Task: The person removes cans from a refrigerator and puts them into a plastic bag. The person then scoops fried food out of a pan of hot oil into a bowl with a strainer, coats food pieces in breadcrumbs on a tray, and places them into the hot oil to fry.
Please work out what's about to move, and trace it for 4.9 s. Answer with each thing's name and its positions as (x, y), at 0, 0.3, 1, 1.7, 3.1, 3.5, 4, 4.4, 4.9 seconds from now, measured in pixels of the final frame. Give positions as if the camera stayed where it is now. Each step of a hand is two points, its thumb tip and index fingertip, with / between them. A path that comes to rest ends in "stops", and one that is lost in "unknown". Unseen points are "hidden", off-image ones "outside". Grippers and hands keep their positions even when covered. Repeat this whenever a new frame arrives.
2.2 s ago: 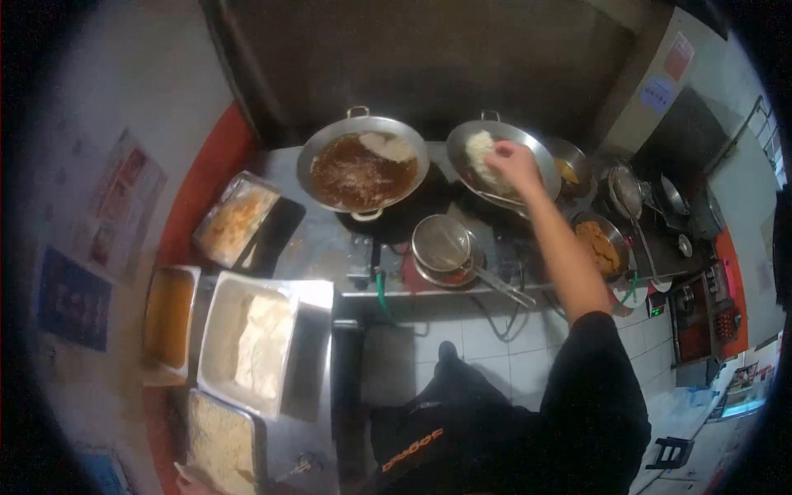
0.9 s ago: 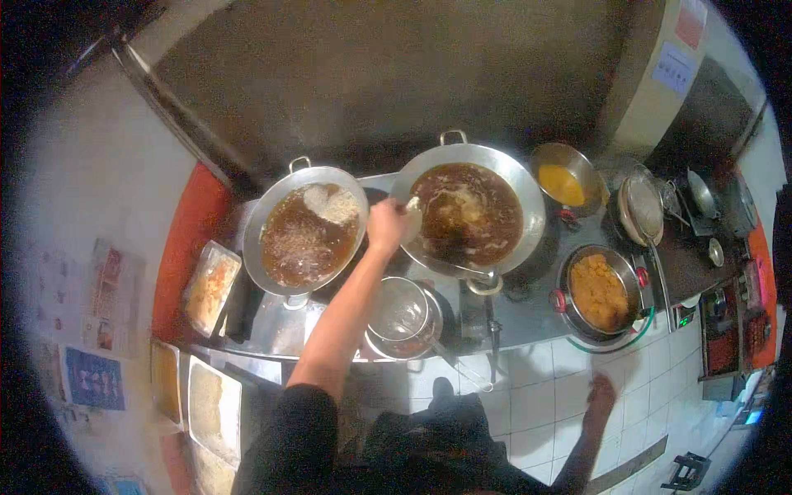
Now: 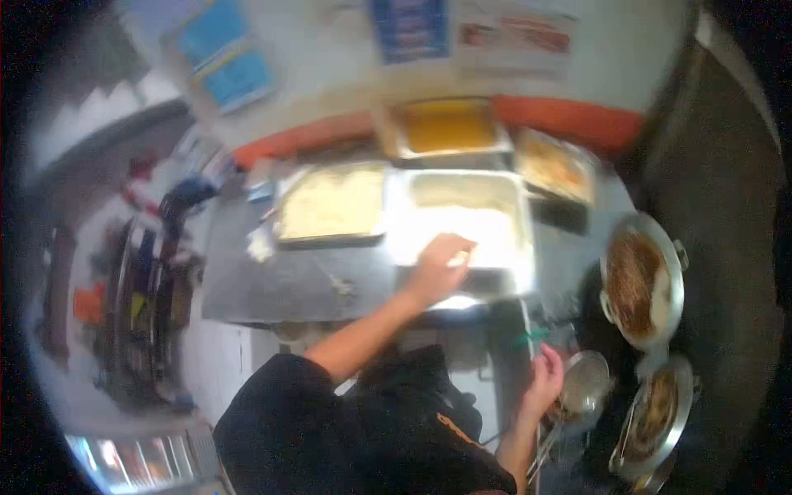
breaded food piece: hidden hidden hidden (356, 179) (329, 164) (545, 182) (682, 430) (674, 415) hidden
breaded food piece: hidden hidden hidden hidden (290, 173) (296, 204) (380, 174) (635, 274) (688, 409)
left hand: (465, 260)/(471, 248) (301, 193)/(301, 184) (308, 177)/(309, 171) (310, 174)/(313, 173) (289, 175)/(287, 169) (292, 175)/(286, 167) (386, 146)/(374, 129) (630, 269)/(641, 249) (684, 405)/(692, 399)
right hand: (538, 358)/(544, 349) (357, 195)/(359, 189) (354, 178)/(369, 173) (355, 174)/(360, 170) (339, 162)/(343, 155) (570, 200)/(580, 194) (688, 429)/(691, 429) (678, 420)/(679, 418) (685, 470)/(692, 467)

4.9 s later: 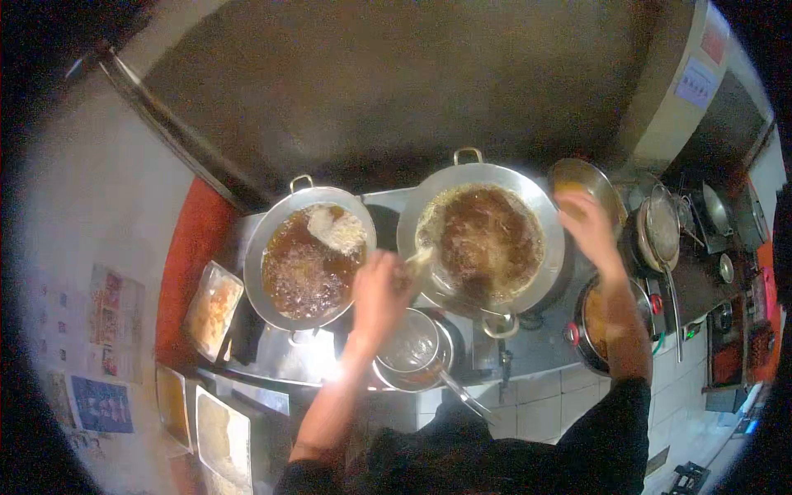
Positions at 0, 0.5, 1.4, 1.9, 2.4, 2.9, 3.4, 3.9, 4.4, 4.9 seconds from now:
breaded food piece: (418, 270) (449, 250) hidden hidden hidden hidden hidden hidden hidden hidden
metal tray of breadcrumbs: (223, 484) (223, 484) outside stops
left hand: (406, 282)/(399, 268) (449, 240)/(442, 235) outside outside outside outside outside outside outside outside
right hand: (559, 218)/(560, 200) (611, 388)/(613, 380) outside outside outside outside outside outside outside outside/(196, 494)

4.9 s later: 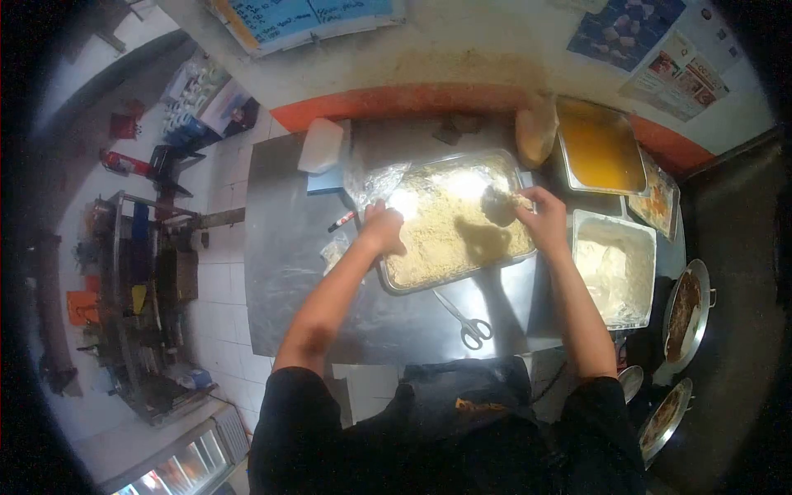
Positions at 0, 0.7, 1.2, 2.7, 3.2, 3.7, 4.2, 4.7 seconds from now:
breaded food piece: (501, 204) (491, 200) (480, 214) (716, 365) (675, 447) (680, 402) hidden hidden
breaded food piece: hidden hidden (415, 247) (423, 209) (653, 246) (717, 390) (694, 431) (672, 411)
metal tray of breadcrumbs: (453, 220) (454, 221) (462, 206) stops
left hand: (397, 249)/(396, 230) (400, 241)/(399, 236) (409, 257)/(409, 247) (417, 196)/(416, 175) (667, 238)/(667, 227) (722, 388)/(727, 386) (698, 426)/(700, 426) (677, 411)/(679, 407)
right hand: (519, 208)/(522, 196) (509, 204)/(510, 191) (495, 217)/(498, 203) (717, 377)/(720, 375) (678, 446)/(680, 447) (682, 405)/(685, 403) (684, 443)/(686, 441) outside

